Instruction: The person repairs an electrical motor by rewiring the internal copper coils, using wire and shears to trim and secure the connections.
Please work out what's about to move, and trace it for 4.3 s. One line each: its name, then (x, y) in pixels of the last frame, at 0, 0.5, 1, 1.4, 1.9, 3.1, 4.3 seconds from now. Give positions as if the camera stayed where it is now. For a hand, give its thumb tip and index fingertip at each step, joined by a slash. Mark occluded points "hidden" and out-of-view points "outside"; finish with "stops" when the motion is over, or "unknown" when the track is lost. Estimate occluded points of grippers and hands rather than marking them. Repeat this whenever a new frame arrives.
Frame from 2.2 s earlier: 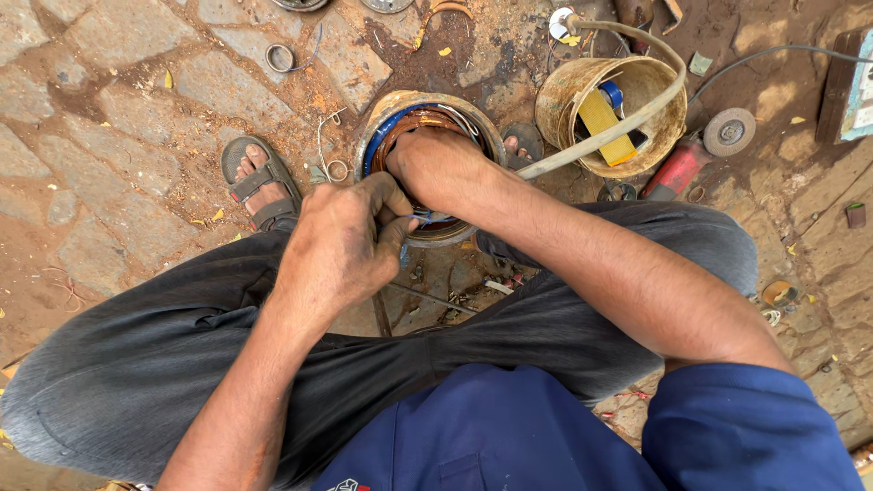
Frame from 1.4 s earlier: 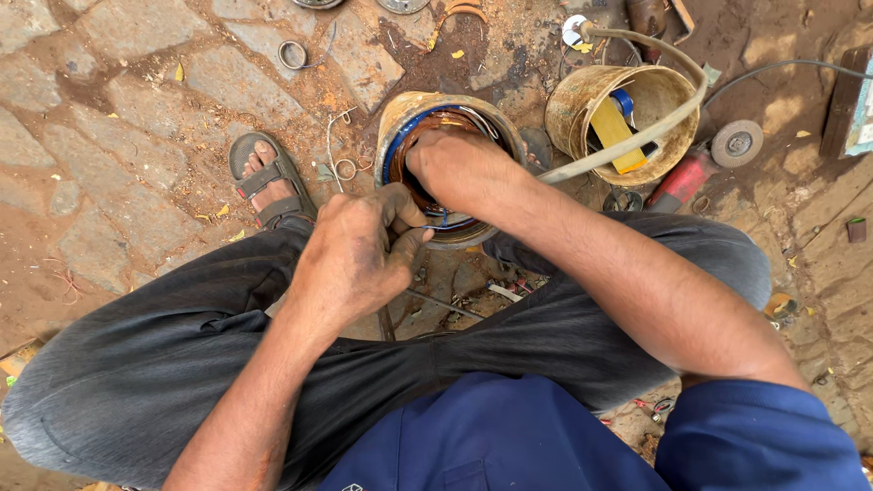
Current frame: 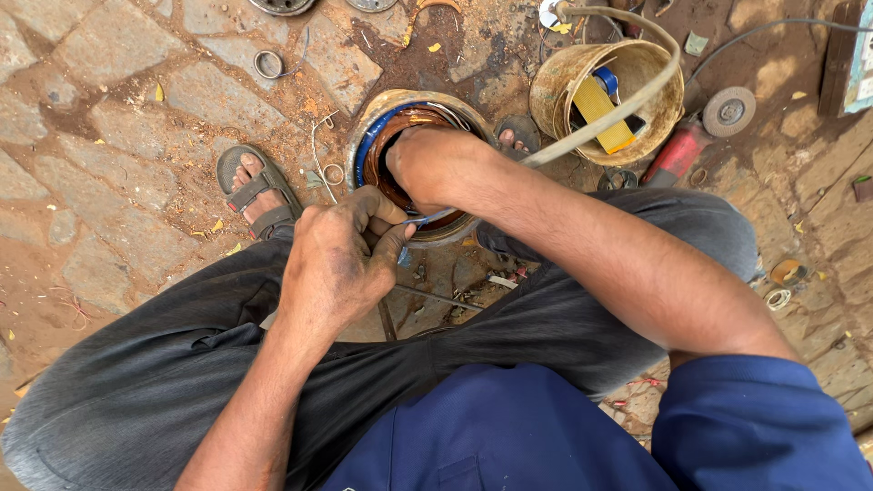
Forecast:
length of thin blue wire: (416, 221) (422, 223) (424, 220) (434, 193) (436, 179) (433, 170) (420, 204)
left hand: (406, 232)/(398, 227) (411, 238)/(411, 219) (418, 233)/(415, 224) (427, 222)/(415, 222) (449, 202)/(417, 200) (443, 198)/(417, 201) (405, 194)/(407, 201)
right hand: (421, 187)/(413, 173) (418, 189)/(409, 180) (556, 189)/(569, 175) (492, 158)/(512, 139) (494, 145)/(492, 147) (474, 202)/(470, 194) (434, 202)/(427, 194)

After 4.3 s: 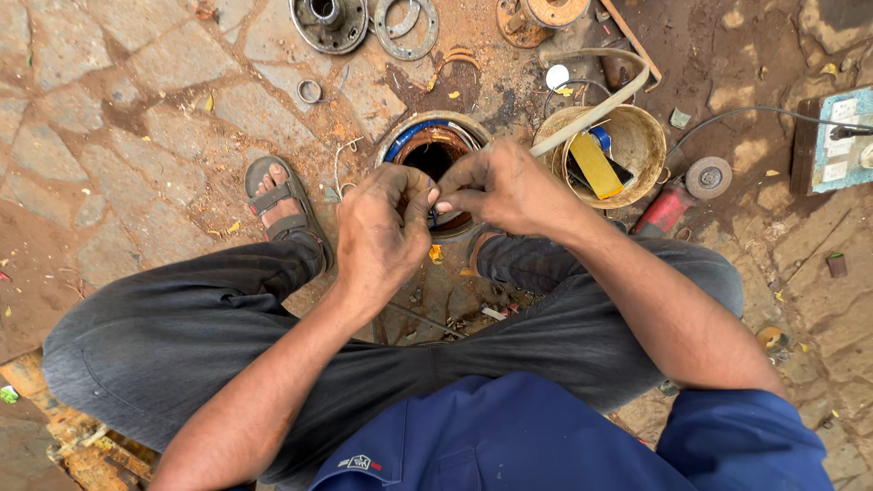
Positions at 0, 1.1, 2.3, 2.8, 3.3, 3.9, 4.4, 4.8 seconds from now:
length of thin blue wire: (435, 205) (435, 220) (441, 214) (442, 213) (444, 213) (436, 213) (434, 229) (427, 234)
left hand: (424, 192)/(425, 198) (492, 328)/(478, 330) (425, 211)/(425, 204) (430, 219)/(426, 210) (428, 238)/(424, 230) (436, 266)/(401, 283) (429, 278)/(436, 296) (377, 257)/(392, 281)
right hand: (447, 206)/(441, 200) (453, 196)/(456, 189) (449, 209)/(455, 216) (460, 218)/(447, 213) (459, 197)/(483, 201) (445, 167)/(453, 172) (402, 206)/(445, 195) (468, 207)/(463, 207)

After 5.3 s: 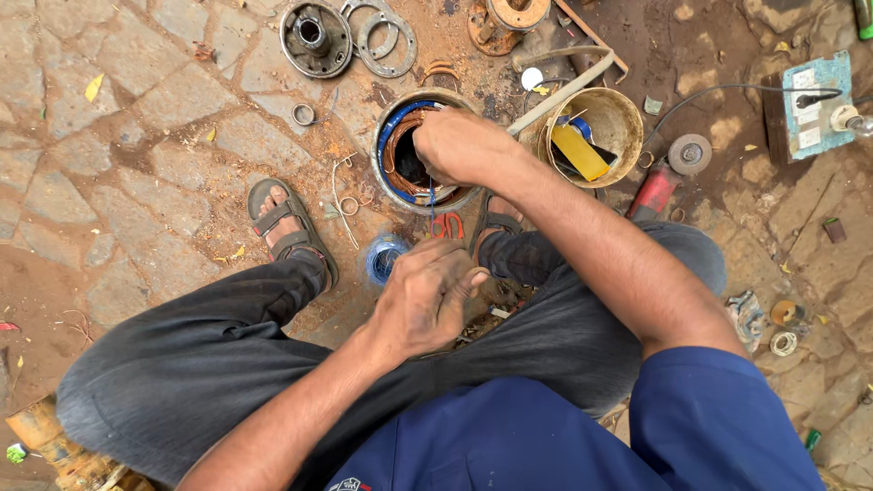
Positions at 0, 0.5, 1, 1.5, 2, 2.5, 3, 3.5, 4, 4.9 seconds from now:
red-handled scissors: (447, 224) (447, 224) (440, 227) (454, 226) (547, 235) (545, 239) (475, 273) (429, 248) (429, 241) (455, 189)
length of thin blue wire: (432, 205) hidden hidden hidden (449, 211) (434, 216) (430, 197) (426, 176) hidden hidden
left hand: (477, 269)/(464, 280) (420, 201)/(421, 233) (361, 233)/(330, 239) (440, 184)/(425, 175) (428, 180)/(422, 165) (420, 177)/(419, 174) (429, 160)/(421, 170) (424, 156)/(418, 158) (426, 158)/(419, 156) (378, 97)/(363, 75)
right hand: (441, 159)/(444, 157) (481, 185)/(477, 176) (442, 225)/(449, 221) (451, 206)/(446, 212) (507, 253)/(514, 240) (510, 270)/(519, 253) (522, 333)/(472, 322) (497, 255)/(444, 285) (467, 230)/(429, 229) (460, 196)/(461, 200)

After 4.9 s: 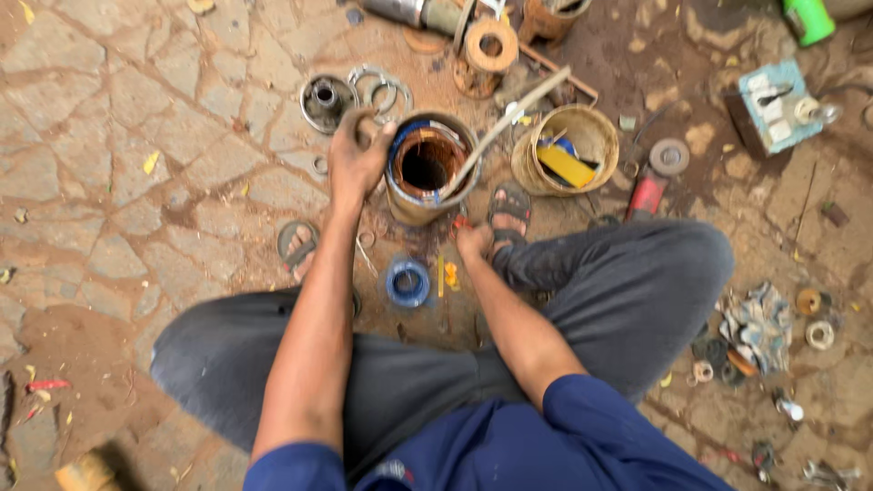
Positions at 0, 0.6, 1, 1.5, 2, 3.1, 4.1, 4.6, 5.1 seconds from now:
cylindrical motor housing with copper coils: (430, 164) (437, 173) (435, 152) (421, 170) (407, 168) (422, 175) stops
length of thin blue wire: hidden hidden hidden hidden hidden (428, 155) (492, 88) (484, 91) (497, 99)
left hand: (382, 121)/(368, 107) (403, 147)/(400, 134) (411, 172)/(381, 164) (407, 207)/(361, 192) (423, 227)/(389, 229) (383, 158)/(373, 160) (412, 192)/(410, 190) (413, 184)/(419, 174) (361, 137)/(333, 144)
right hand: (465, 215)/(467, 220) (466, 167)/(487, 160) (442, 126)/(442, 93) (434, 134)/(437, 111) (403, 139)/(399, 115) (437, 200)/(433, 189) (522, 84)/(528, 85) (506, 91)/(516, 91) (526, 102)/(532, 100)

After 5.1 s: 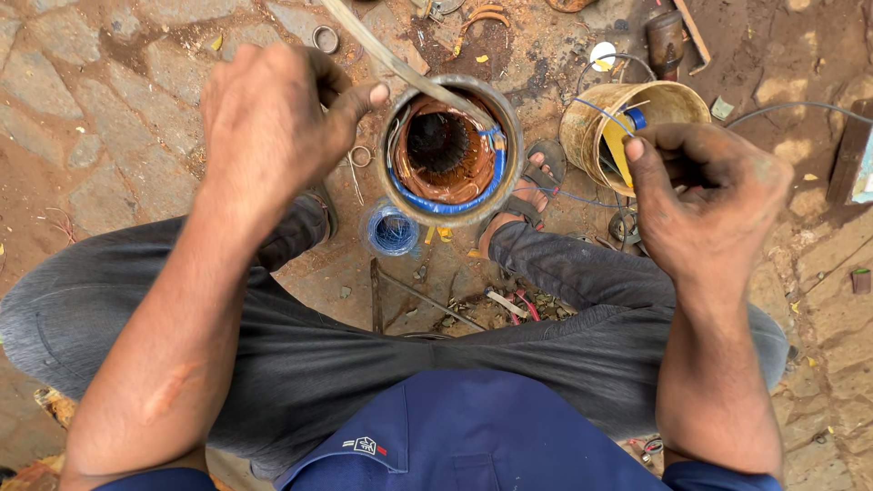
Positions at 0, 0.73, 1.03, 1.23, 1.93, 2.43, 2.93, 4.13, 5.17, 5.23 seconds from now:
cylindrical motor housing with copper coils: (447, 150) (447, 150) (445, 136) (444, 129) (447, 201) (450, 178) (450, 183) (444, 141) (450, 148) (451, 155)
length of thin blue wire: (600, 112) (630, 148) (638, 131) (642, 122) (653, 101) (589, 106) (612, 143) (544, 348) (469, 350) (469, 350)
left hand: (379, 95)/(335, 89) (520, 42)/(520, 18) unknown
right hand: (640, 139)/(650, 137) (654, 109)/(682, 71) (561, 127)/(567, 121) (506, 167)/(528, 158) (667, 118)/(652, 121) (623, 97)/(610, 97) (644, 131)/(642, 136) (702, 373)/(674, 370) (462, 170)/(472, 166) (461, 165)/(471, 161)

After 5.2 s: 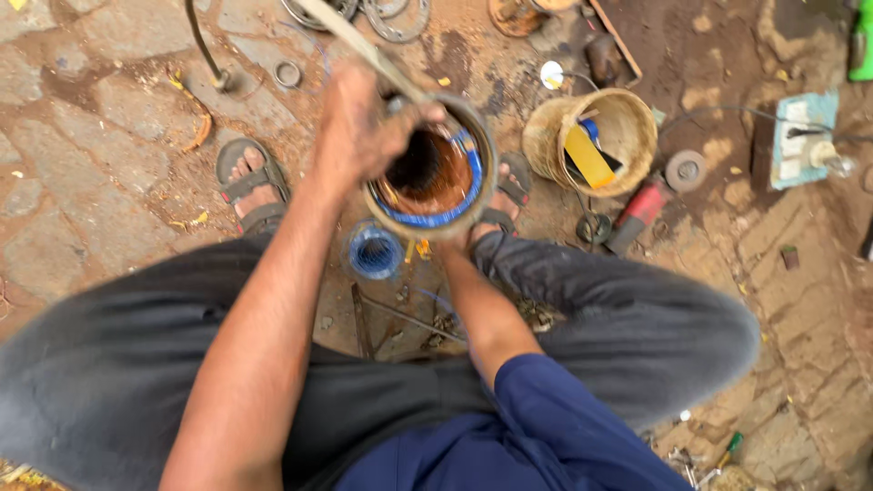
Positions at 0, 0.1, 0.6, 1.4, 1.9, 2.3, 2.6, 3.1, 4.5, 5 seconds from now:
red-handled scissors: hidden hidden hidden (588, 221) (580, 197) (588, 187) (571, 162) (553, 123) (540, 269) (532, 274)
left hand: (440, 112)/(422, 92) (438, 114)/(421, 91) (449, 115)/(431, 100) (450, 120)/(435, 85) stops
right hand: (435, 192)/(443, 188) (433, 188)/(442, 183) (501, 151)/(511, 141) (643, 178)/(629, 150) (615, 133)/(601, 110) (619, 119)/(601, 96) (585, 82)/(553, 56) (515, 82)/(540, 43) (539, 255)/(569, 236) (525, 305)/(559, 288)

